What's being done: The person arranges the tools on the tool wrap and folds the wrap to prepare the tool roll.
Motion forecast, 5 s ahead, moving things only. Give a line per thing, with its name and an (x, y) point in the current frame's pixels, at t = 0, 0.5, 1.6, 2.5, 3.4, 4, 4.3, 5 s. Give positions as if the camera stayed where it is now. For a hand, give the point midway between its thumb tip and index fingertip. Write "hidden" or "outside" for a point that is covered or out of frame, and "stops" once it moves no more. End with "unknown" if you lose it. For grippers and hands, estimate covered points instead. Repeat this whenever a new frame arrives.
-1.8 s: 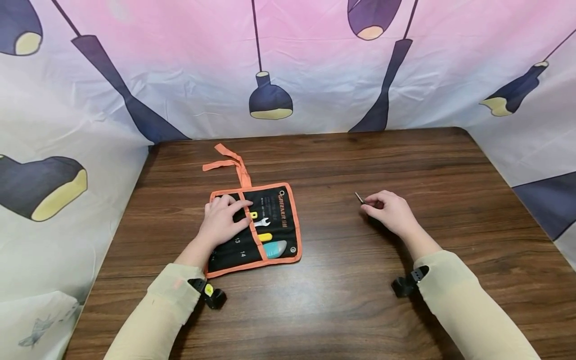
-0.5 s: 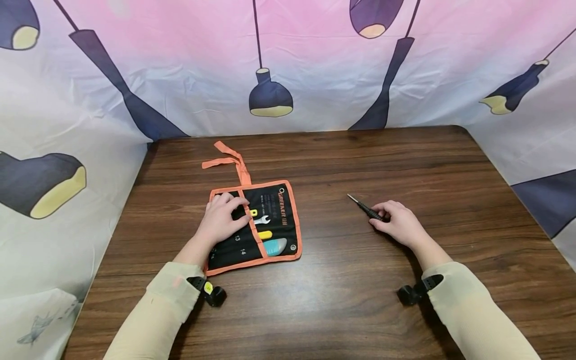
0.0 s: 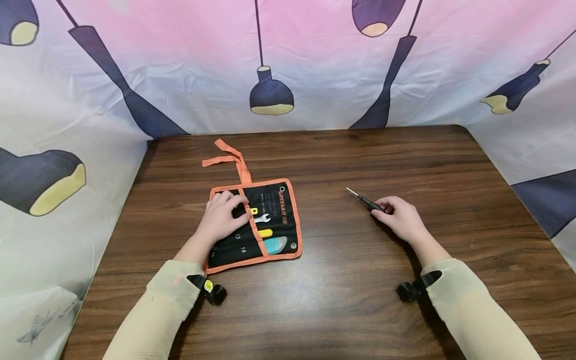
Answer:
small black screwdriver: (367, 202) (330, 196) (276, 199) (264, 201) (256, 200) (257, 201) (256, 201) (252, 201)
right hand: (367, 209) (331, 201) (277, 198) (260, 200) (251, 200) (260, 199) (256, 200) (247, 201)

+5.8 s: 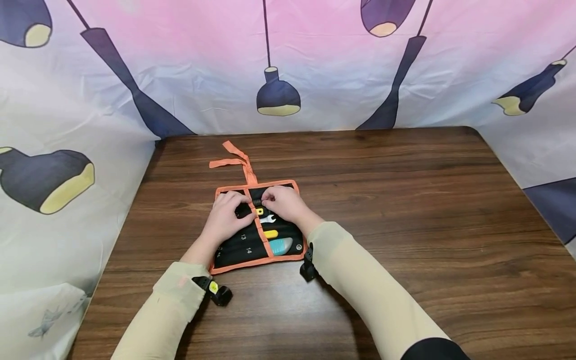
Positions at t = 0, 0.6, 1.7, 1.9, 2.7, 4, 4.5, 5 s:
black tool wrap with orange trim: (260, 227) (260, 227) (260, 227) (260, 227) (261, 226) (305, 223) (324, 223) (324, 223)
right hand: (254, 203) (253, 203) (258, 199) (262, 199) (279, 207) (323, 212) (342, 212) (345, 216)

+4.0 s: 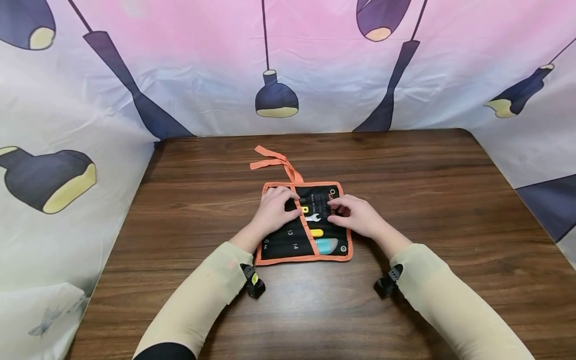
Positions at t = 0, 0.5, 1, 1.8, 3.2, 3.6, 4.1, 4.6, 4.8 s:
black tool wrap with orange trim: (303, 223) (322, 222) (322, 223) (322, 222) (323, 222) (323, 223) (322, 221) stops
left hand: (294, 205) (308, 205) (300, 213) (289, 237) (284, 258) (283, 255) (279, 252) (276, 253) (277, 248)
right hand: (321, 212) (339, 212) (342, 216) (342, 232) (342, 254) (342, 253) (345, 249) (346, 245) (346, 242)

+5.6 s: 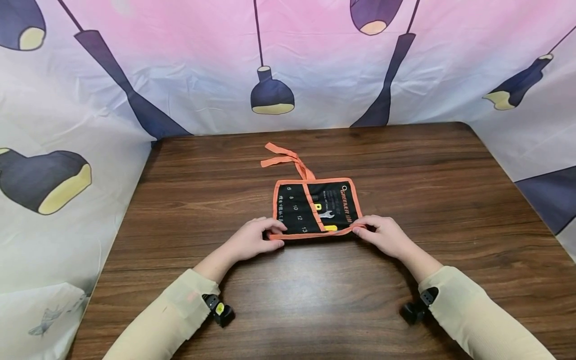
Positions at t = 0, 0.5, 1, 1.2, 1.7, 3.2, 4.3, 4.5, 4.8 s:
left hand: (278, 237) (276, 227) (275, 219) (275, 218) (277, 212) (279, 218) stops
right hand: (346, 229) (346, 220) (345, 214) (344, 213) (342, 213) (339, 220) (336, 220) stops

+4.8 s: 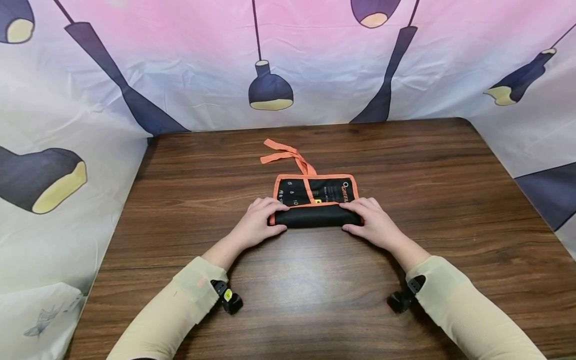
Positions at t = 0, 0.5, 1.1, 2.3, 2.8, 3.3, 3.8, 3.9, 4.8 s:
left hand: (281, 219) (279, 217) (279, 215) (278, 204) (279, 202) (279, 200) stops
right hand: (334, 217) (334, 216) (333, 212) (333, 204) (334, 201) (332, 202) stops

